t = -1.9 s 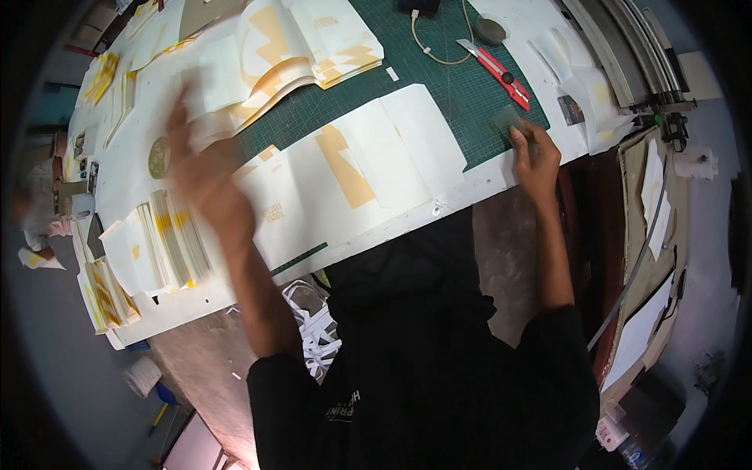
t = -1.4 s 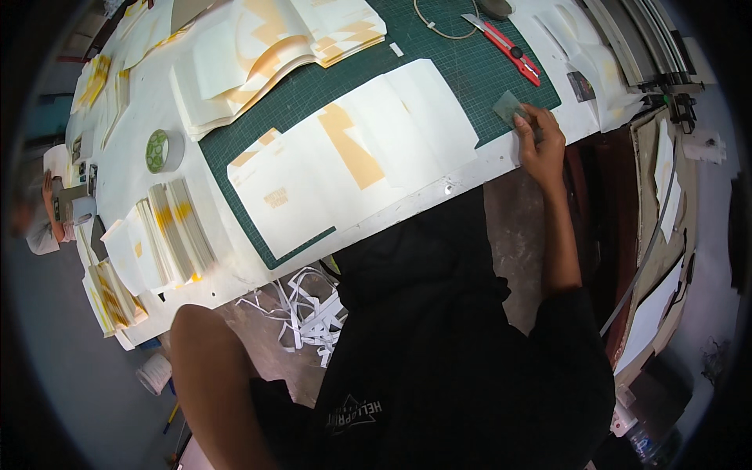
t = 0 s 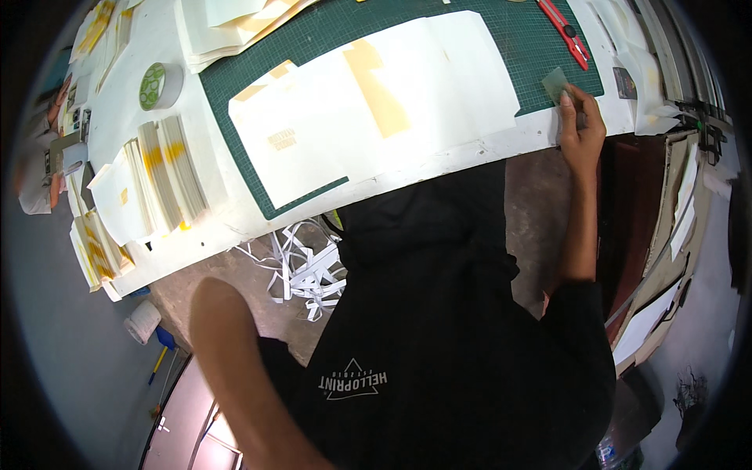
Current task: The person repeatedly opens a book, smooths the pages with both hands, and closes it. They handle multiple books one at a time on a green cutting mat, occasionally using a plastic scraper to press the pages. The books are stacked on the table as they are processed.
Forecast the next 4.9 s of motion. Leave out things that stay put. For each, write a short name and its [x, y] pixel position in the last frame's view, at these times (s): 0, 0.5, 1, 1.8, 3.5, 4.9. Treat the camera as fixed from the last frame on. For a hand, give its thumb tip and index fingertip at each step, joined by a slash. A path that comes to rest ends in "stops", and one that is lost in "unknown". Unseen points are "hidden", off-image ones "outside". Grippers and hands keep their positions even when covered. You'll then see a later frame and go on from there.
left hand: outside [237, 231]/[328, 156] unknown
right hand: [564, 97]/[566, 85] [568, 102]/[572, 92] [569, 102]/[570, 91] [516, 109]/[528, 83] unknown

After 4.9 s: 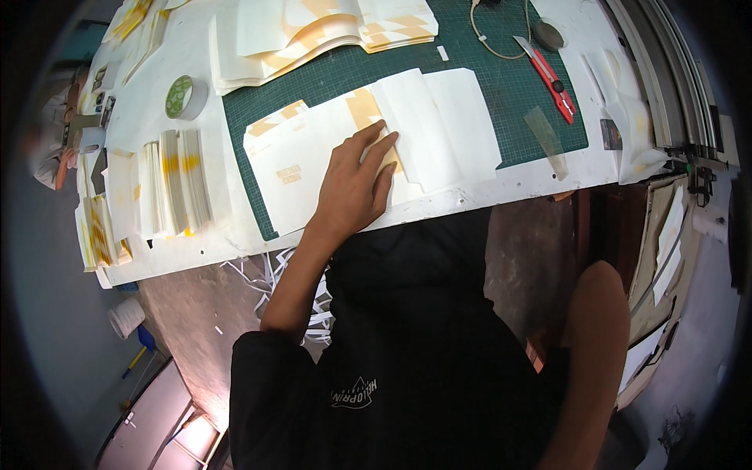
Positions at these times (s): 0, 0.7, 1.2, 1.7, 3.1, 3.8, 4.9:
white paper cover sheet with yellow lightning print: [415, 129] [415, 129] [415, 129] [415, 129] [419, 141] [375, 154] [396, 56]
left hand: [389, 168]/[395, 135] [379, 158]/[403, 126] [376, 141]/[408, 121] [381, 131]/[426, 119] [379, 133]/[428, 115] [395, 65]/[398, 54] [178, 59]/[199, 57]
right hand: outside [567, 230]/[514, 178] [548, 210]/[490, 165] [557, 227]/[516, 183] [443, 182]/[452, 151] [455, 202]/[478, 130] [548, 142]/[545, 119]

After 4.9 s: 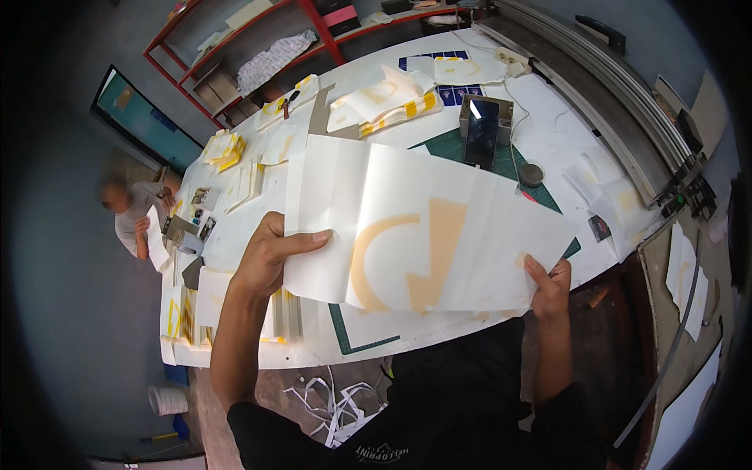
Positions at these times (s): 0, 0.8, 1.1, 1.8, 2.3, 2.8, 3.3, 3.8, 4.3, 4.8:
white paper cover sheet with yellow lightning print: [421, 235] [431, 284] [430, 286] [439, 281] [432, 286] [432, 284] [422, 284] [415, 288] [422, 291] [420, 292]
left hand: [325, 235]/[330, 234] [369, 309]/[369, 311] [365, 312]/[349, 299] [432, 306]/[426, 289] [422, 290]/[397, 269] [433, 301]/[417, 265] [433, 299]/[417, 264] [426, 299]/[422, 268] [432, 309]/[421, 271] [431, 311]/[419, 271]
right hand: [528, 261]/[525, 246] [487, 262]/[492, 258] [482, 264]/[488, 261] [486, 263]/[490, 262] [487, 263]/[491, 261] [490, 260]/[495, 254] [465, 312]/[458, 279] [435, 334]/[426, 301] [464, 306]/[461, 291] [459, 312]/[454, 290]

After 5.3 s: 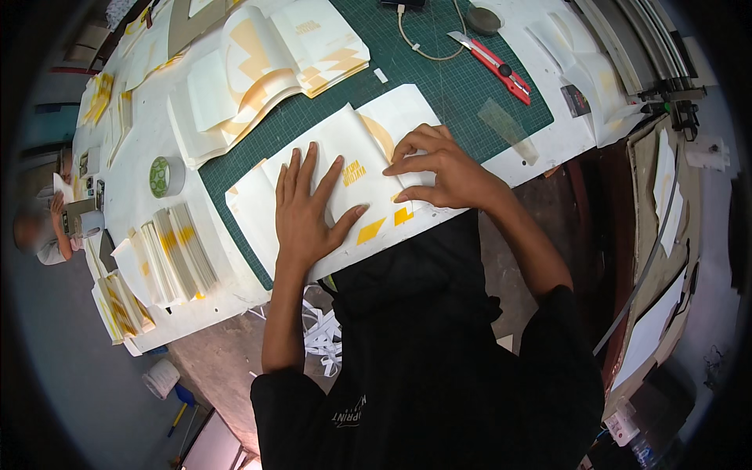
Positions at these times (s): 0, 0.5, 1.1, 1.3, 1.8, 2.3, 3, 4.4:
right hand: [403, 201]/[389, 178] [404, 200]/[389, 182] [405, 204]/[390, 180] [407, 204]/[390, 179] [414, 201]/[394, 176] [417, 201]/[395, 175] [392, 172]/[379, 151] [369, 130]/[374, 89]

